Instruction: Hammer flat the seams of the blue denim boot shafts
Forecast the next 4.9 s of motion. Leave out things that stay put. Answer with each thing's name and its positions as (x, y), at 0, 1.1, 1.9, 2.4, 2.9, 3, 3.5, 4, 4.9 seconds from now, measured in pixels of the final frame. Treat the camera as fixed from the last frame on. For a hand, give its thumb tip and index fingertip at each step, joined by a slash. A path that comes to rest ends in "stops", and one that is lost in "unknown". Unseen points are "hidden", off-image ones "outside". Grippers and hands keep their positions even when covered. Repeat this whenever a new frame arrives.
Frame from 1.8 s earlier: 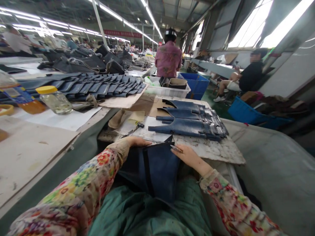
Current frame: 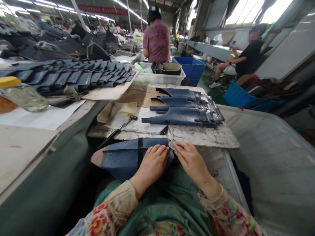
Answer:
blue denim boot shaft: (134, 159) (138, 164) (136, 164) (136, 161) (136, 168) (136, 167) (134, 168) (134, 169) (135, 165)
small metal hammer with black handle: (119, 130) (119, 130) (119, 130) (119, 130) (119, 130) (119, 130) (119, 130) (119, 130) (115, 123)
small metal scraper tool: (172, 146) (144, 152) (142, 151) (141, 148) (151, 150) (147, 150) (124, 153) (102, 154) (149, 156)
left hand: (167, 155)/(169, 149) (135, 167)/(138, 154) (136, 161)/(139, 153) (137, 161)/(139, 153) (130, 161)/(133, 152) (129, 162)/(132, 152) (118, 163)/(122, 153) (101, 164)/(102, 155) (109, 133)/(108, 134)
right hand: (177, 152)/(170, 145) (148, 157)/(144, 151) (146, 155)/(141, 152) (145, 154)/(140, 148) (156, 154)/(149, 150) (153, 154)/(146, 151) (126, 156)/(123, 155) (105, 158)/(104, 159) (153, 162)/(147, 158)

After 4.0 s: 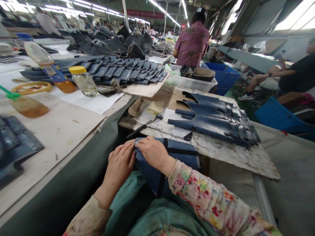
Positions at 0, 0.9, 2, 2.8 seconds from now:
blue denim boot shaft: (162, 167) (165, 163) (168, 163) (169, 158)
small metal hammer with black handle: (146, 125) (146, 118) (151, 165) (184, 166)
small metal scraper tool: (137, 144) (180, 159) (185, 163) (193, 165)
left hand: (135, 153)/(136, 145) (140, 127)/(138, 127) (131, 186)/(131, 182) (168, 178)/(164, 181)
right hand: (140, 149)/(138, 149) (183, 166)/(177, 160) (190, 170)/(184, 163) (197, 177)/(190, 169)

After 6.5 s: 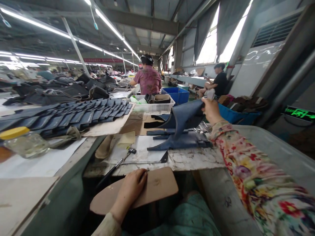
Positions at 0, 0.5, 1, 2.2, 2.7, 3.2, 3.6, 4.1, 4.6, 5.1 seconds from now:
blue denim boot shaft: (183, 123) (156, 123) (44, 123) (142, 200) (147, 198) (149, 199) (148, 203) (144, 201) (142, 199) (142, 197)
small metal scraper tool: (210, 95) (196, 83) hidden (176, 166) (171, 168) (179, 170) (185, 178) (184, 194) (184, 196) (182, 204)
left hand: (147, 174)/(148, 175) (143, 170)/(144, 167) outside (88, 210)/(107, 196) (138, 167)/(138, 172) (150, 159)/(144, 165) (160, 182)/(158, 173) (163, 191)/(168, 178) (162, 193)/(168, 183) (166, 187)/(169, 184)

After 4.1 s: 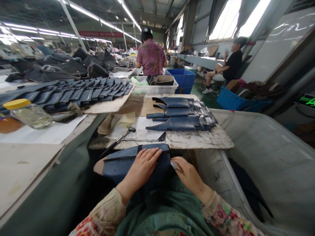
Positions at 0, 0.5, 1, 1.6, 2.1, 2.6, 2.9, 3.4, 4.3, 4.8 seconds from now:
blue denim boot shaft: (138, 167) (137, 166) (136, 164) (137, 162) (137, 163) (137, 163) (138, 164) (137, 164) (137, 163) (137, 160)
small metal scraper tool: (175, 165) (174, 166) (172, 172) (175, 154) (164, 154) (144, 157) (145, 157) (142, 159) (141, 160) (140, 156)
left hand: (155, 161)/(161, 151) (155, 162)/(160, 155) (159, 159)/(162, 156) (168, 160)/(169, 155) (158, 163)/(161, 156) (137, 167)/(141, 159) (134, 170)/(136, 159) (134, 168)/(135, 157) (135, 168)/(138, 161) (136, 167)/(140, 162)
right hand: (175, 167)/(170, 164) (176, 168)/(170, 164) (178, 170)/(169, 166) (177, 159)/(175, 148) (167, 159)/(162, 154) (148, 162)/(144, 158) (148, 163)/(144, 157) (147, 162)/(143, 160) (145, 164)/(140, 160) (145, 160)/(139, 156)

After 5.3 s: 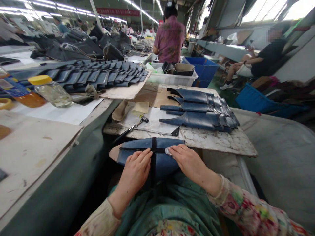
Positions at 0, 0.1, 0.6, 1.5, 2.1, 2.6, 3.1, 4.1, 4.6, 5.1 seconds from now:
blue denim boot shaft: (153, 157) (153, 159) (150, 160) (150, 160) (152, 161) (152, 161) (154, 158) (154, 159) (71, 158) (304, 113)
small metal hammer with black handle: (132, 128) (132, 128) (132, 128) (128, 130) (122, 129) (137, 165) (139, 164) (148, 127) (148, 127) (147, 124)
small metal scraper tool: (168, 151) (167, 151) (143, 149) (142, 151) (169, 159) (169, 159) (172, 158) (184, 134) (54, 95) outside
left hand: (148, 160)/(152, 153) (146, 160)/(149, 152) (137, 160)/(141, 151) (111, 145)/(111, 141) (113, 145)/(113, 149) (120, 187)/(118, 192) (116, 189)/(118, 186) unknown
right hand: (174, 156)/(167, 151) (172, 156)/(164, 152) (148, 154)/(141, 152) (146, 156)/(139, 154) (176, 166)/(167, 160) (176, 167)/(168, 160) (178, 167)/(169, 161) (177, 136)/(184, 143) (45, 124)/(87, 133) outside

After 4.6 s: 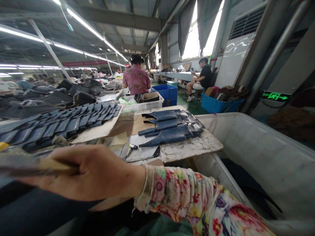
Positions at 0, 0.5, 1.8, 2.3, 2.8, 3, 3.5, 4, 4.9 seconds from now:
blue denim boot shaft: (42, 206) (213, 115) hidden hidden hidden hidden hidden hidden hidden
blue denim boot shaft: (170, 136) (170, 136) (159, 112) (127, 116) (82, 123) (37, 158) (71, 157) (132, 185) (140, 187)
small metal hammer with black handle: (129, 152) (125, 156) (120, 167) stops
small metal scraper tool: (32, 167) (255, 78) (180, 95) (159, 94) (103, 89) (54, 85) (82, 104) (151, 147) (165, 156)
right hand: (25, 187)/(55, 184) (241, 84)/(235, 89) (174, 99)/(173, 101) unknown

